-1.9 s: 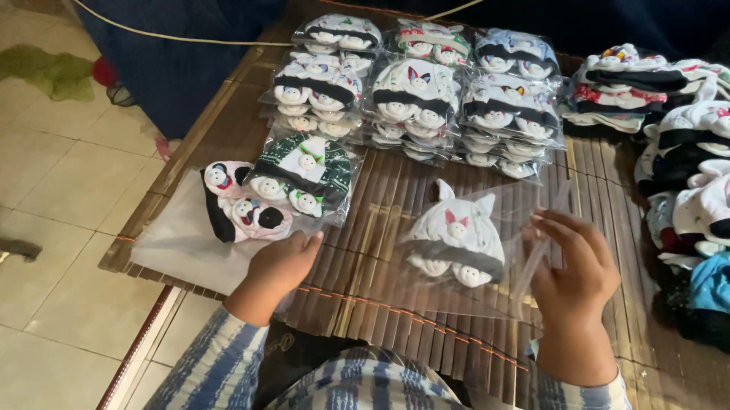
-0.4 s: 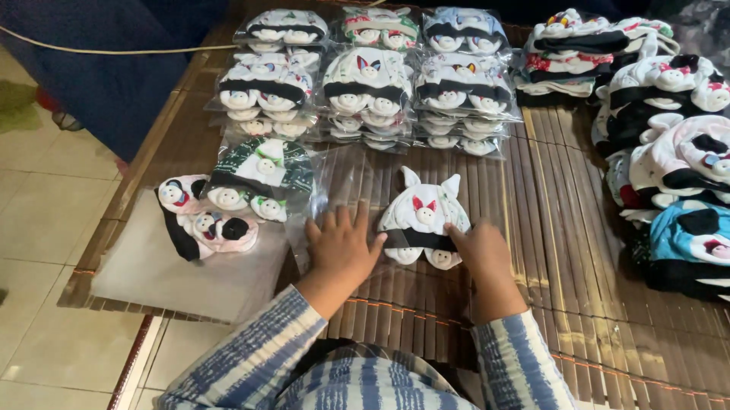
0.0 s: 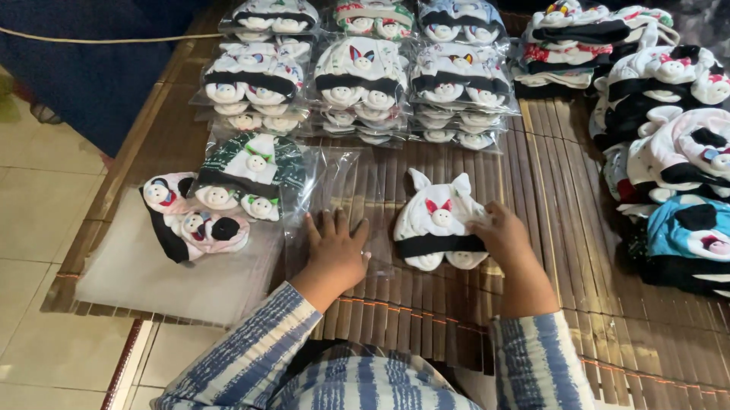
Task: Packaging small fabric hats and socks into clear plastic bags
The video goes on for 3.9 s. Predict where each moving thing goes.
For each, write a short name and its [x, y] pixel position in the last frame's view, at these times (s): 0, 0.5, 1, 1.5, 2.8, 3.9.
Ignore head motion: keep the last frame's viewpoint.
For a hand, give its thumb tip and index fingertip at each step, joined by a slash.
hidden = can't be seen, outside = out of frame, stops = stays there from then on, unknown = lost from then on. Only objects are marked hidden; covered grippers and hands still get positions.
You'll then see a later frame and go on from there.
white eared hat and socks set with red bow: [439, 224] [459, 228] [449, 214] [451, 211] [469, 217] [458, 286]
clear plastic bag: [344, 211] [345, 207] [345, 207] [345, 207] [361, 203] [382, 206]
left hand: [368, 256]/[364, 225] [427, 238]/[449, 227] [439, 238]/[445, 232] [435, 241]/[439, 230] [345, 249]/[351, 241] [397, 246]/[403, 238]
right hand: [469, 229]/[483, 213] [468, 225]/[501, 215] [454, 230]/[470, 211] [440, 248]/[452, 219] [469, 243]/[489, 222] [481, 307]/[478, 276]

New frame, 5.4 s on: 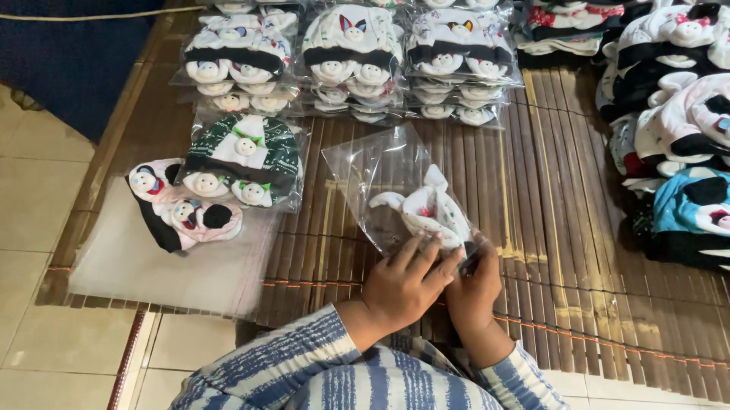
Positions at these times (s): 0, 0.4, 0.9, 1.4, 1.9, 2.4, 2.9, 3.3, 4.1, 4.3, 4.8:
white eared hat and socks set with red bow: [433, 219] [415, 218] [426, 202] [421, 202] [428, 199] [424, 202] stops
clear plastic bag: [397, 196] [390, 207] [430, 211] [424, 209] [427, 209] [425, 212] [419, 216] stops
left hand: [452, 269]/[464, 244] [431, 257]/[440, 224] [467, 285]/[484, 258] [445, 273]/[459, 240] [452, 284]/[468, 255] [438, 296]/[447, 251] [400, 199]/[385, 171] [400, 188]/[396, 150] [416, 196]/[409, 159] [416, 195]/[411, 157] [367, 201]/[359, 189]
right hand: [448, 250]/[473, 234] [422, 268]/[434, 230] [424, 246]/[439, 230] [422, 256]/[421, 218] [395, 235]/[399, 207] [422, 291]/[415, 251] [462, 236]/[458, 202] [440, 201]/[442, 168] [415, 198]/[422, 164] [415, 199]/[423, 164] [474, 213]/[482, 212]

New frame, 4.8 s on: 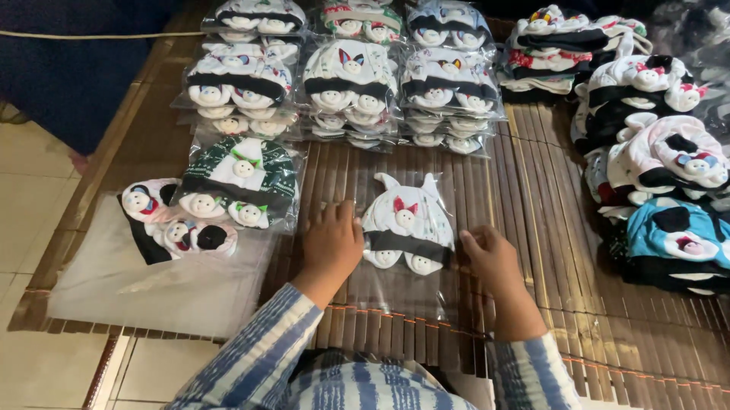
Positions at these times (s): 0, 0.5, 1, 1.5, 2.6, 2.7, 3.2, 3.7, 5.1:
clear plastic bag: [407, 240] [405, 243] [406, 242] [404, 241] [404, 241] [403, 239] [411, 222] stops
left hand: [359, 223]/[352, 211] [349, 252]/[349, 254] [356, 250]/[351, 244] [360, 255]/[352, 245] [353, 257]/[355, 250] [352, 255]/[354, 247] [352, 234]/[342, 192] [353, 257]/[369, 233] [401, 207]/[402, 181]
right hand: [459, 237]/[466, 236] [456, 269]/[459, 266] [454, 268]/[455, 266] [448, 270]/[451, 266] [452, 274]/[451, 267] [451, 272]/[451, 266] [463, 255]/[463, 248] [458, 268]/[458, 258] [428, 206]/[434, 187]

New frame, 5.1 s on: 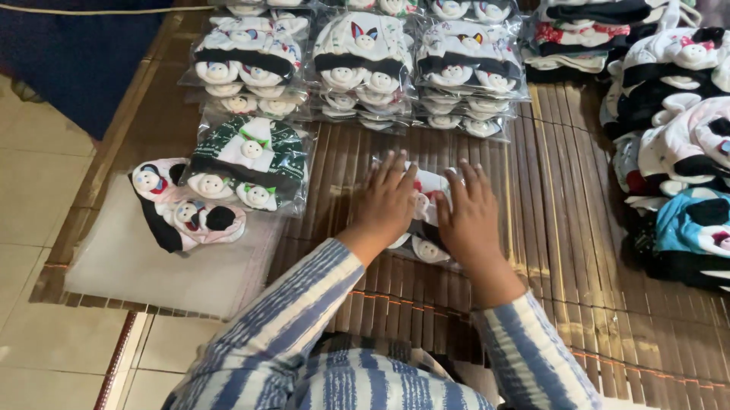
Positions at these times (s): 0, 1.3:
right hand: [440, 195]/[447, 174] [415, 201]/[422, 178]

